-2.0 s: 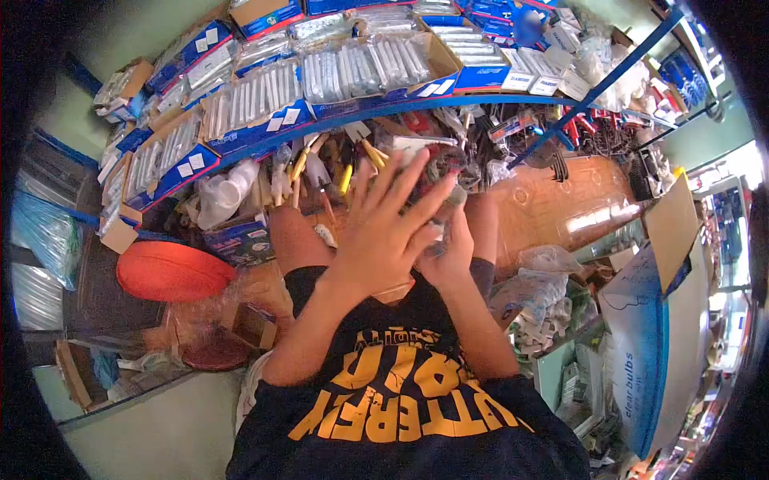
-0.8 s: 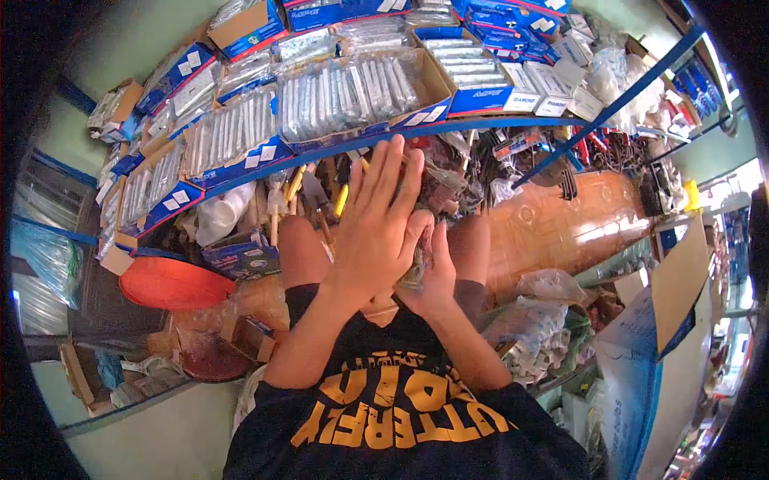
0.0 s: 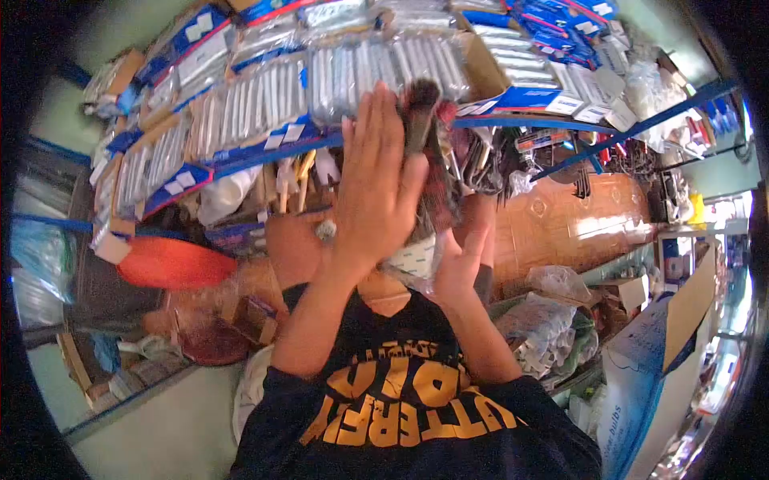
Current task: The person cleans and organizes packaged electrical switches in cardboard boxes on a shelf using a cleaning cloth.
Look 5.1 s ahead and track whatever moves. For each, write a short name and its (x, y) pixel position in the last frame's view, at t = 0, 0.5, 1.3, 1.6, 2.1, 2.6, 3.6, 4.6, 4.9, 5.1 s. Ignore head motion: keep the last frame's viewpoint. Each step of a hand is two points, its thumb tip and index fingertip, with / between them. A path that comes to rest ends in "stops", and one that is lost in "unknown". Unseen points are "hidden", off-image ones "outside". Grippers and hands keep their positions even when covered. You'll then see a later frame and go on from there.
green and red patterned cleaning cloth: (428, 150) (383, 276) (421, 236) (416, 242) (420, 181) (372, 195) (490, 51) (460, 20) stops
plastic-wrapped white electrical switch: (418, 250) (366, 196) (425, 187) (422, 183) (429, 226) (408, 208) (538, 87) (498, 17) (511, 17) (512, 19)
left hand: (428, 173)/(401, 106) (361, 228)/(377, 208) (428, 279)/(419, 249) (406, 273)/(412, 246) (411, 247)/(411, 203) (346, 216)/(352, 185) (525, 83)/(503, 55) (490, 13)/(486, 5) (491, 9)/(489, 5) (486, 14)/(487, 12)
right hand: (500, 215)/(438, 178) (382, 228)/(372, 182) (461, 185)/(428, 175) (464, 183)/(430, 168) (394, 228)/(405, 189) (445, 190)/(422, 186) (555, 90)/(572, 71) (513, 39)/(512, 29) stops

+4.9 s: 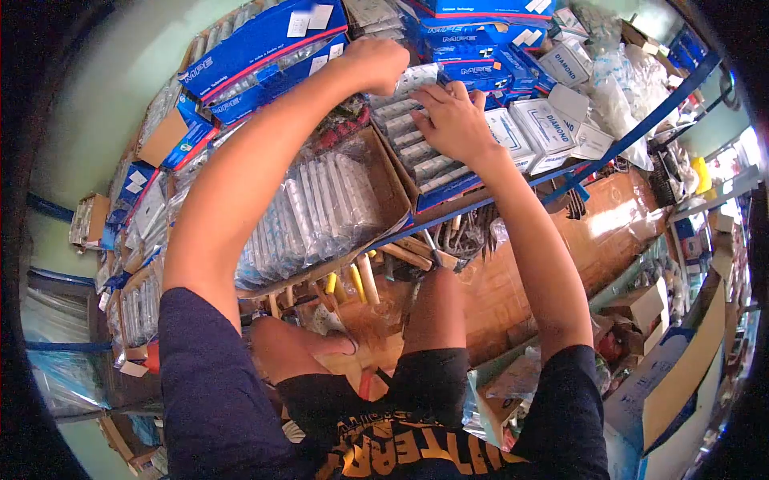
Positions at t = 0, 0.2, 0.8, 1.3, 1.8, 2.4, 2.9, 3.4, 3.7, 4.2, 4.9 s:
green and red patterned cleaning cloth: (340, 124) (340, 124) (340, 124) (340, 124) (340, 124) (321, 425) (299, 428) (288, 413) (287, 414) (285, 424) (294, 410)
plastic-wrapped white electrical switch: (411, 82) (414, 83) (398, 89) (401, 94) (393, 96) (393, 96) hidden hidden hidden hidden hidden
left hand: (386, 79)/(384, 72) (381, 90)/(384, 84) (381, 83)/(378, 80) (388, 95)/(386, 89) (358, 76)/(334, 81) (314, 449)/(314, 430) (257, 453)/(241, 425) (275, 438)/(271, 416) (262, 429)/(269, 417) (248, 416)/(260, 409) (260, 390)/(272, 393)
right hand: (421, 114)/(419, 97) (421, 113)/(418, 97) (432, 94)/(424, 79) (438, 96)/(421, 84) (426, 110)/(416, 85) (411, 128)/(405, 96) (306, 465)/(295, 429) (296, 454)/(281, 438) (285, 468)/(278, 445) (263, 433)/(250, 414) (361, 379)/(365, 369)

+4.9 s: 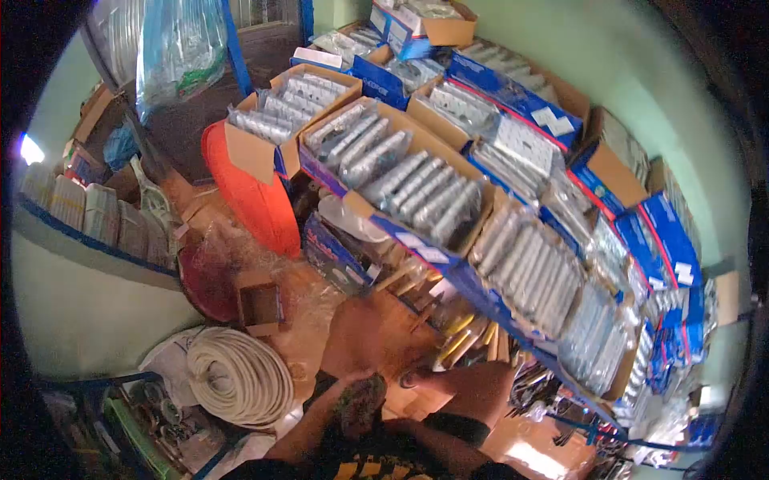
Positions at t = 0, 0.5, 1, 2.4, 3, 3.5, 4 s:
green and red patterned cleaning cloth: (362, 404) (360, 412) (327, 392) (326, 362) (331, 357) (376, 428) (471, 410)
plastic-wrapped white electrical switch: hidden hidden hidden (560, 93) (584, 73) (508, 390) (461, 443)
left hand: (370, 369)/(381, 385) (368, 385)/(379, 398) (314, 372)/(328, 377) (317, 337)/(319, 341) (316, 336)/(320, 342) (378, 472)/(360, 438) (486, 443)/(511, 407)
right hand: (385, 406)/(393, 402) (366, 395)/(373, 389) (370, 419)/(377, 418) (561, 95)/(551, 88) (592, 67)/(596, 55) (575, 367)/(521, 337) (495, 426)/(462, 398)

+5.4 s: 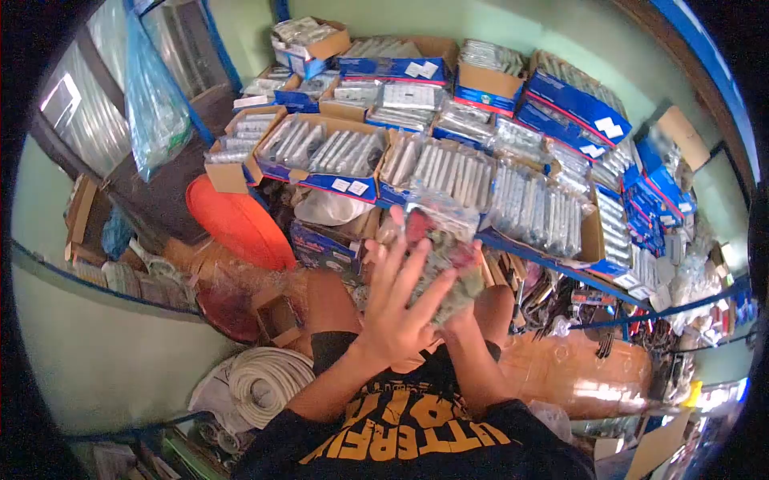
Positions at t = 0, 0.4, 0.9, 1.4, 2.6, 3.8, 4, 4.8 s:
green and red patterned cleaning cloth: (442, 266) (459, 257) (381, 238) (352, 286) (340, 289) (334, 290) (334, 289) (337, 295)
plastic-wrapped white electrical switch: (442, 226) (451, 224) (413, 273) (383, 268) (434, 32) (439, 49) hidden hidden
left hand: (435, 305)/(442, 267) (437, 289)/(454, 254) (379, 247)/(372, 210) (351, 282)/(343, 265) (333, 283)/(321, 276) (336, 291)/(324, 294) (335, 291)/(323, 293) (338, 298)/(324, 293)
right hand: (464, 237)/(412, 215) (475, 231)/(429, 206) (423, 283)/(398, 253) (404, 288)/(391, 264) (421, 14)/(453, 21) (424, 43)/(431, 33) (414, 41)/(403, 36) (415, 28)/(411, 14)

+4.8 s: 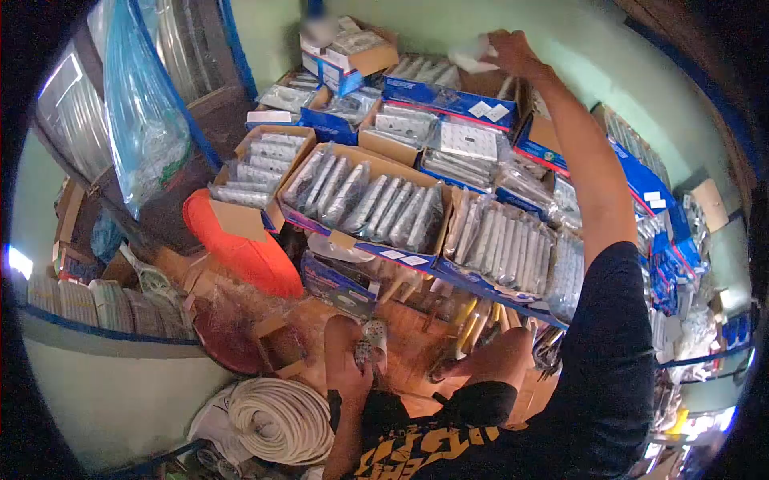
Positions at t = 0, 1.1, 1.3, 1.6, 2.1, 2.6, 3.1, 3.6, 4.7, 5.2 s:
green and red patterned cleaning cloth: (367, 356) (504, 362) (497, 377) (434, 395) (461, 400) (488, 376) (450, 405) (458, 390) (376, 386) (373, 379)
plastic-wrapped white electrical switch: (475, 54) (467, 392) (476, 395) (475, 364) (482, 348) (491, 376) (499, 360) (458, 399) (536, 283) (486, 53)
left hand: (368, 360)/(352, 353) (493, 384)/(507, 347) (484, 405)/(485, 373) (458, 418)/(448, 391) (478, 420)/(478, 400) (477, 404)/(486, 381) (470, 427)/(466, 402) (458, 403)/(455, 379) (368, 381)/(364, 373) (369, 376)/(361, 370)
right hand: (484, 57)/(482, 39) (492, 392)/(474, 351) (492, 395)/(482, 355) (498, 380)/(483, 348) (508, 376)/(470, 349) (510, 382)/(473, 362) (534, 361)/(494, 341) (471, 410)/(447, 379) (564, 283)/(568, 239) (489, 32)/(509, 9)

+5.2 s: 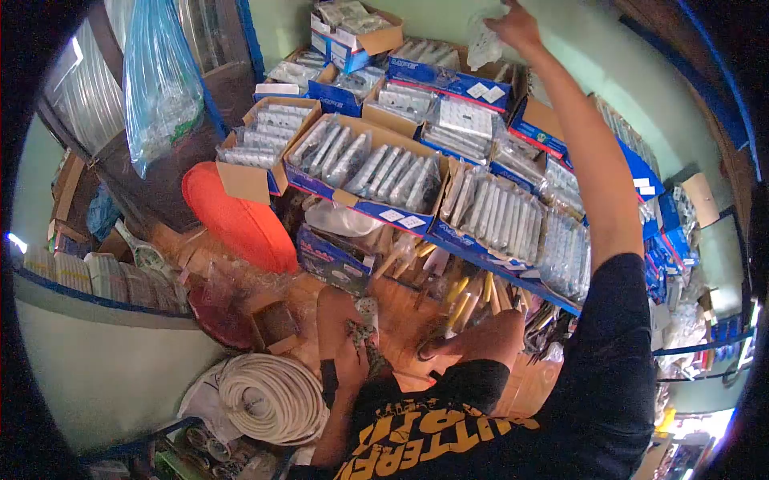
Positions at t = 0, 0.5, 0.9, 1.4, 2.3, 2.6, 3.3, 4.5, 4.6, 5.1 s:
green and red patterned cleaning cloth: (367, 346) (365, 340) (366, 343) (368, 341) (365, 346) (366, 343) (394, 327) (405, 344) (417, 341) (414, 312)
plastic-wrapped white electrical switch: (485, 38) (481, 61) (487, 72) (486, 72) hidden hidden hidden hidden hidden hidden
plastic-wrapped white electrical switch: hidden (449, 61) (449, 61) (449, 61) (449, 61) (460, 62) (488, 283) (443, 324) (452, 315) (460, 329)
left hand: (363, 343)/(355, 337) (363, 339)/(355, 333) (363, 340)/(355, 330) (363, 341)/(356, 329) (364, 341)/(356, 330) (364, 341)/(357, 334) (414, 364)/(406, 334) (398, 332)/(407, 313) (421, 338)/(415, 315) (455, 341)/(445, 315)
right hand: (489, 20)/(510, 1) (473, 49)/(479, 39) (479, 56)/(480, 56) (487, 66)/(486, 58) (442, 53)/(452, 46) (465, 58)/(469, 52) (532, 275)/(493, 245) (476, 313)/(466, 285) (475, 319)/(457, 293) (480, 324)/(446, 298)

